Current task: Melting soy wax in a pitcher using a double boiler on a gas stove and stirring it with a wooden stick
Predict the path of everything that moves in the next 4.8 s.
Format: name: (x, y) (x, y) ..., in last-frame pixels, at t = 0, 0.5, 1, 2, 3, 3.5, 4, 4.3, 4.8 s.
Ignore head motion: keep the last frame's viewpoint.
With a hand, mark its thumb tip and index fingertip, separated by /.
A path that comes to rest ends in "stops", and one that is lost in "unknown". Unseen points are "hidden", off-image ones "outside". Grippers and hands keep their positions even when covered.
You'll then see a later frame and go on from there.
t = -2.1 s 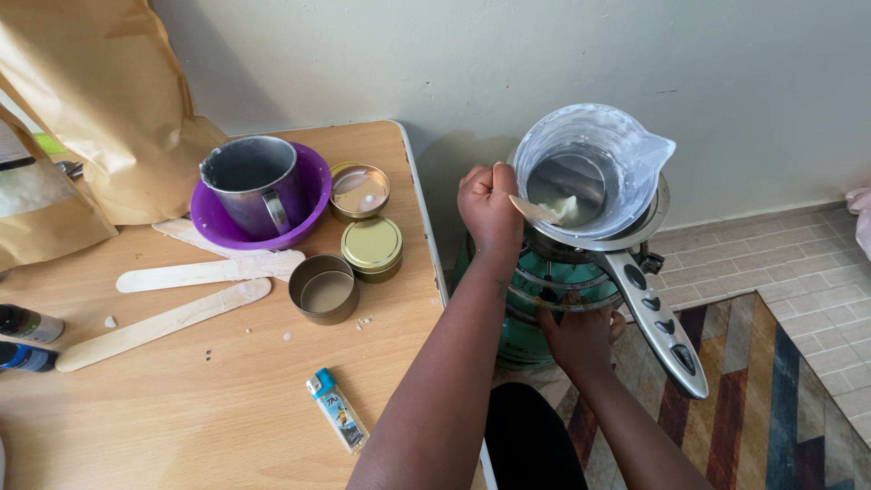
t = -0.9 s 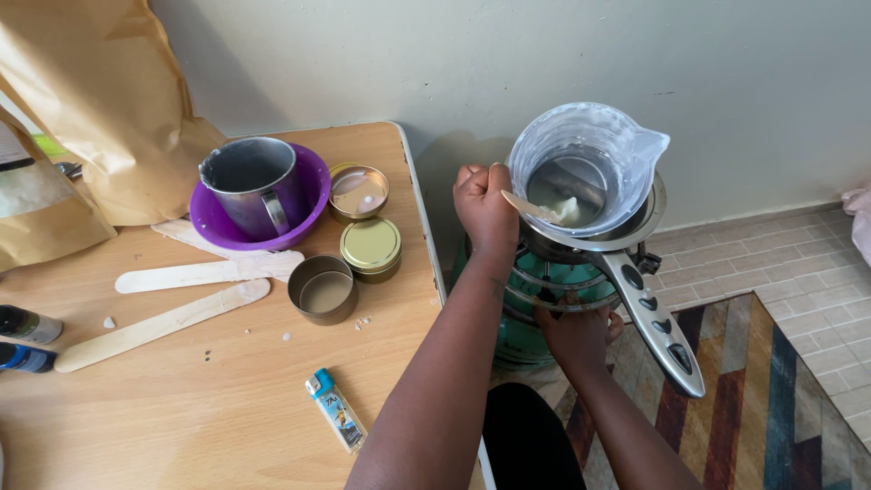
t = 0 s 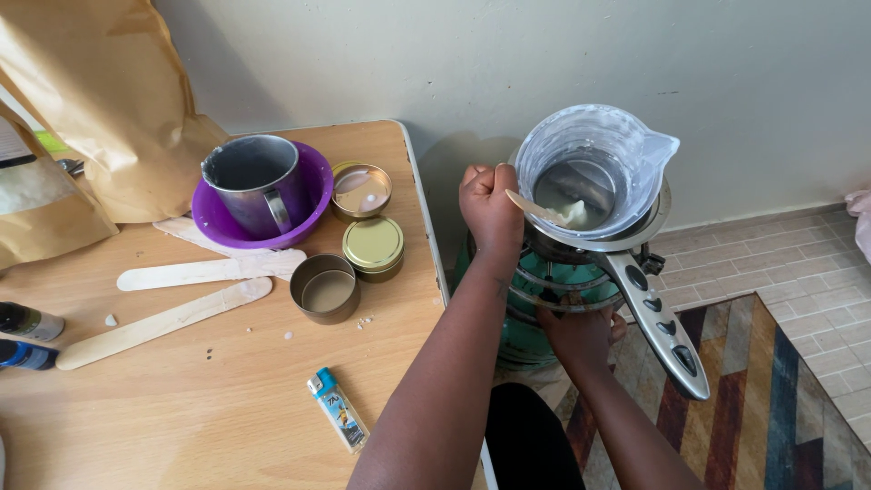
translucent plastic pitcher: (589, 173) (589, 172) (590, 172) (593, 177) (631, 130) (517, 388) outside outside outside
steel saucepan with long handle: (600, 237) (600, 237) (600, 237) (599, 233) (634, 228) (551, 400) outside outside outside
wax-tipped wooden stirring stick: (535, 208) (534, 207) (538, 208) (532, 202) (521, 136) (332, 379) outside outside outside
left hand: (505, 175)/(502, 208) (505, 174)/(502, 208) (505, 178)/(503, 208) (512, 172)/(499, 201) (496, 116)/(472, 153) (321, 337)/(246, 405) outside outside outside
right hand: (533, 295)/(559, 326) (532, 295)/(557, 328) (549, 298)/(550, 296) (649, 302)/(623, 303) (727, 357)/(696, 336) outside outside outside outside

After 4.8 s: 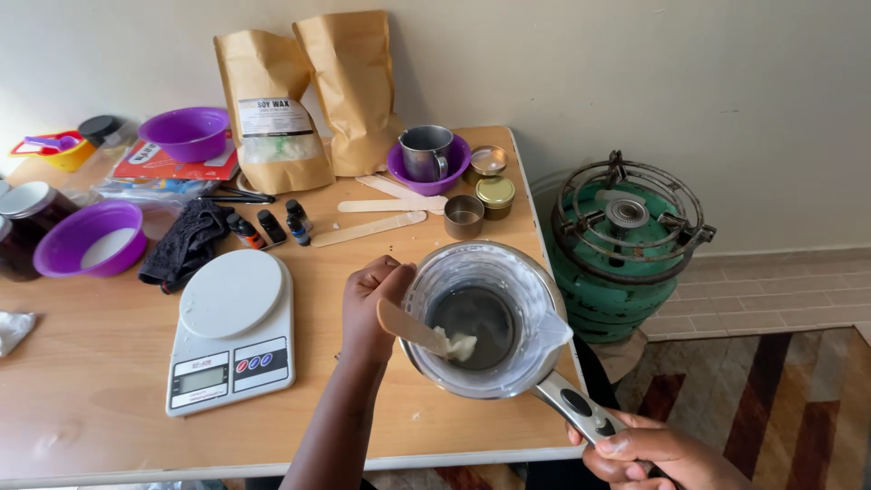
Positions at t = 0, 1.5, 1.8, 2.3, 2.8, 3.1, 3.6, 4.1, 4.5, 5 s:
translucent plastic pitcher: (480, 321) (479, 283) (482, 280) (480, 276) (473, 291) stops
steel saucepan with long handle: (487, 348) (457, 310) stops
wax-tipped wooden stirring stick: (416, 331) (440, 335) (449, 338) (460, 306) (496, 276) (484, 285) (505, 289) (520, 274) (527, 282) (522, 290)
left hand: (414, 273)/(392, 302) (419, 239)/(392, 277) (419, 240)/(396, 281) (418, 241)/(395, 281) (416, 245)/(390, 281) stops
right hand: (602, 440)/(577, 443) (471, 387)/(451, 308) (454, 362)/(439, 339) (477, 328)/(445, 316) (517, 290)/(512, 288) (508, 298)/(502, 293) (532, 299)/(508, 288) (558, 288)/(538, 281) (560, 282)/(557, 277) (550, 299)/(548, 291)

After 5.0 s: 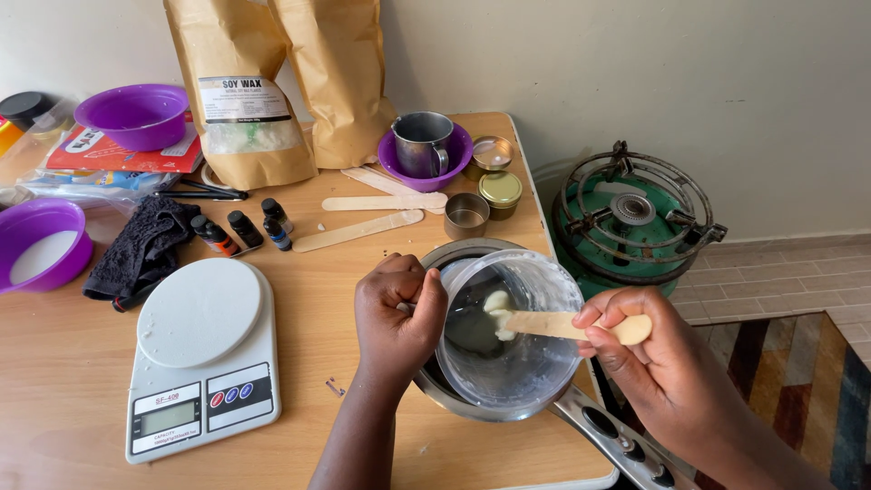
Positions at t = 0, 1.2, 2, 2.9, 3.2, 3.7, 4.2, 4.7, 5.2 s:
translucent plastic pitcher: (508, 328) (511, 328) (507, 327) (503, 322) (493, 319) stops
wax-tipped wooden stirring stick: (568, 325) (583, 326) (558, 336) (543, 311) (541, 316) (549, 299) (541, 329) (528, 323) (532, 304)
left hand: (433, 273)/(402, 318) (436, 274)/(405, 319) (434, 273)/(406, 321) (426, 267)/(396, 314) (413, 267)/(379, 300) (427, 266)/(394, 304) stops
right hand: (605, 340)/(600, 328) (630, 344)/(640, 332) (584, 355)/(577, 328) (596, 362)/(559, 341) (593, 348)/(554, 334) (571, 313)/(546, 297) (550, 330)/(550, 341) (545, 330)/(539, 330) (544, 328)/(545, 321)

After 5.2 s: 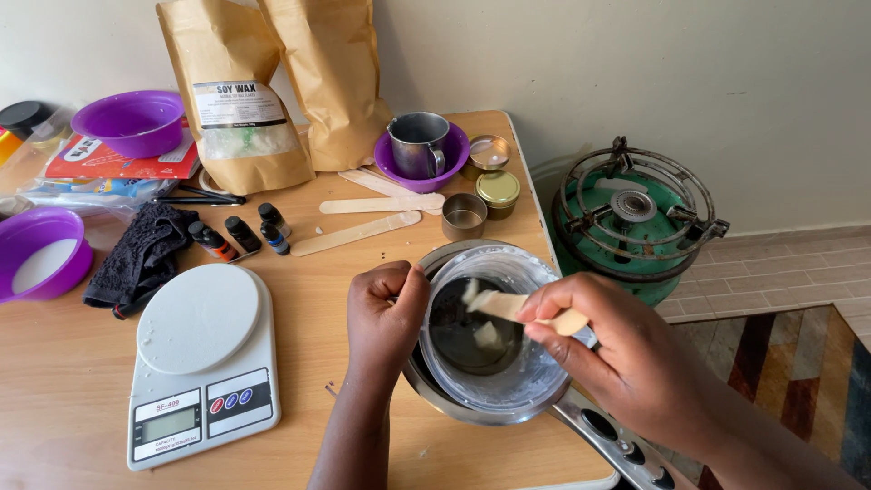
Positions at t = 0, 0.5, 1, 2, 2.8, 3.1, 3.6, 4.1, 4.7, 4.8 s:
translucent plastic pitcher: (491, 328) (495, 324) (495, 320) (499, 326) (502, 329) (501, 335) (501, 331) (503, 335) stops
wax-tipped wooden stirring stick: (525, 309) (568, 337) (569, 339) (585, 325) (560, 290) (557, 286) (587, 325) (570, 292) (516, 287) (478, 315)
right hand: (537, 334)/(539, 326) (593, 327)/(589, 331) (599, 344)/(610, 340) (610, 320)/(626, 316) (571, 289)/(599, 278) (568, 292)/(579, 278) (598, 321)/(610, 312) (583, 298)/(589, 276) (587, 297)/(526, 275) (555, 329)/(517, 328)

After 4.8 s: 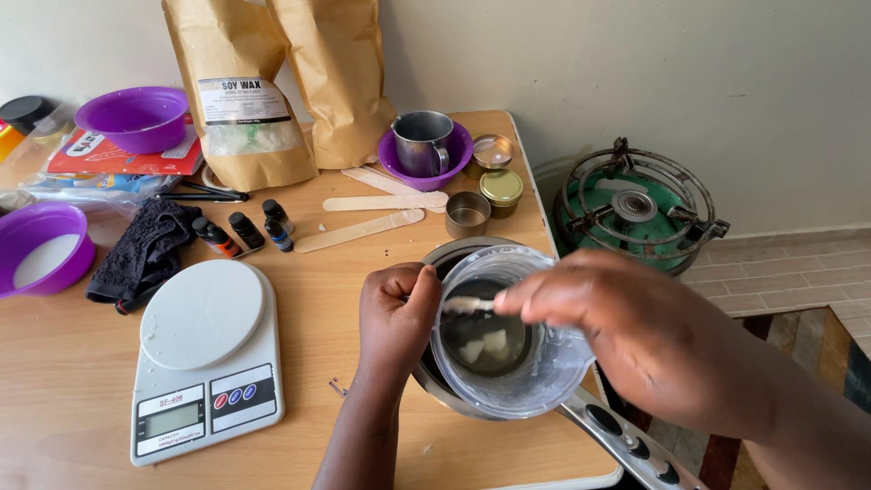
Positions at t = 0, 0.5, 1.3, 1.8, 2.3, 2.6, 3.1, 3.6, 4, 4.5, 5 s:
translucent plastic pitcher: (509, 333) (511, 332) (510, 334) (507, 327) (496, 313) (492, 298) stops
wax-tipped wooden stirring stick: (490, 305) (515, 335) (524, 296) (545, 332) (505, 324) (543, 304) (513, 304) (501, 288) (531, 299) (496, 310) (516, 283)
left hand: (430, 275)/(398, 309) (437, 274)/(403, 311) (437, 273)/(404, 311) (430, 272)/(399, 308) (418, 265)/(390, 302) (409, 266)/(383, 302) stops
right hand: (567, 319)/(529, 318) (560, 345)/(526, 351) (582, 327)/(523, 312) (577, 322)/(539, 324) (543, 322)/(505, 319) (561, 288)/(536, 297) (536, 289)/(506, 296) (529, 287)/(503, 282) (544, 280)/(527, 290) (523, 303)/(489, 310) (539, 283)/(516, 284)

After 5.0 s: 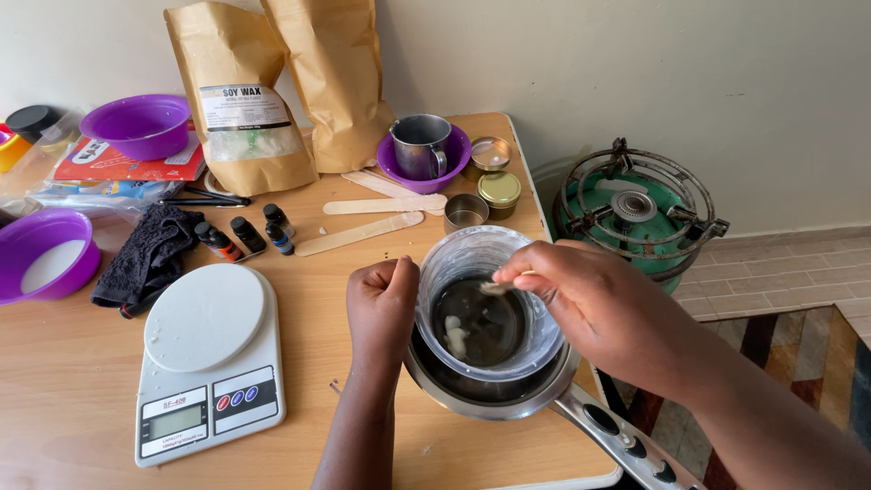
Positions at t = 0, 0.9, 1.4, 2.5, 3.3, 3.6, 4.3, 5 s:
wax-tipped wooden stirring stick: (509, 283) (488, 285) (517, 305) (540, 280) (546, 244) (546, 213) (581, 184) (617, 160)
right hand: (532, 283)/(509, 284) (529, 289)/(484, 288) (532, 292)/(515, 297) (565, 258)/(541, 267) (574, 190)/(548, 216) (581, 139)/(563, 163) (623, 95)/(609, 128) (678, 61)/(660, 96)

